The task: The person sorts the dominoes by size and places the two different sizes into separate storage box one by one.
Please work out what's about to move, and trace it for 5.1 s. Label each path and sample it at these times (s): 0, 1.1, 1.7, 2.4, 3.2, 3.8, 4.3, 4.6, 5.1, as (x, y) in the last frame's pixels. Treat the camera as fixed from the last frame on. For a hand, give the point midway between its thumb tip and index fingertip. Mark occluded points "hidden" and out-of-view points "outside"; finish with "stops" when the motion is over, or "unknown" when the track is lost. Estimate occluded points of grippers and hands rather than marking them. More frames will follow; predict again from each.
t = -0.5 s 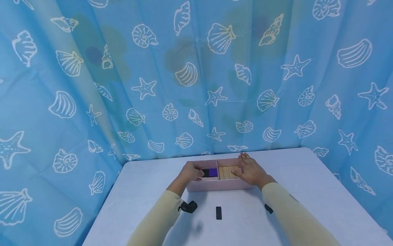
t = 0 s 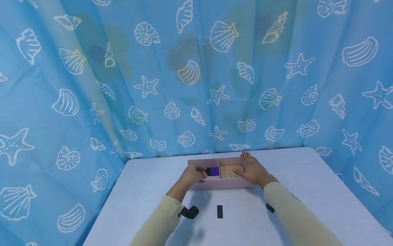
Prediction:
black domino: (220, 211) (220, 211) (220, 211) (220, 211) (220, 212) (221, 209) (216, 204) (209, 197) (202, 190)
left hand: (210, 170) (216, 191) (221, 203) (222, 207) (222, 207) (223, 204) (218, 198) (212, 192) (205, 186)

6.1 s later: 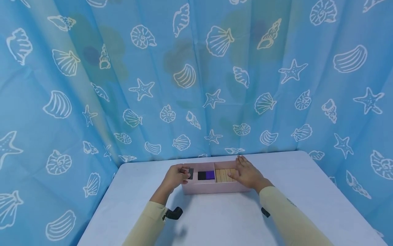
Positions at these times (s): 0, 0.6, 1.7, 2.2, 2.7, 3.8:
black domino: (190, 174) (195, 169) (200, 172) hidden hidden hidden
left hand: (194, 169) (197, 165) (201, 168) (196, 166) (200, 174) unknown

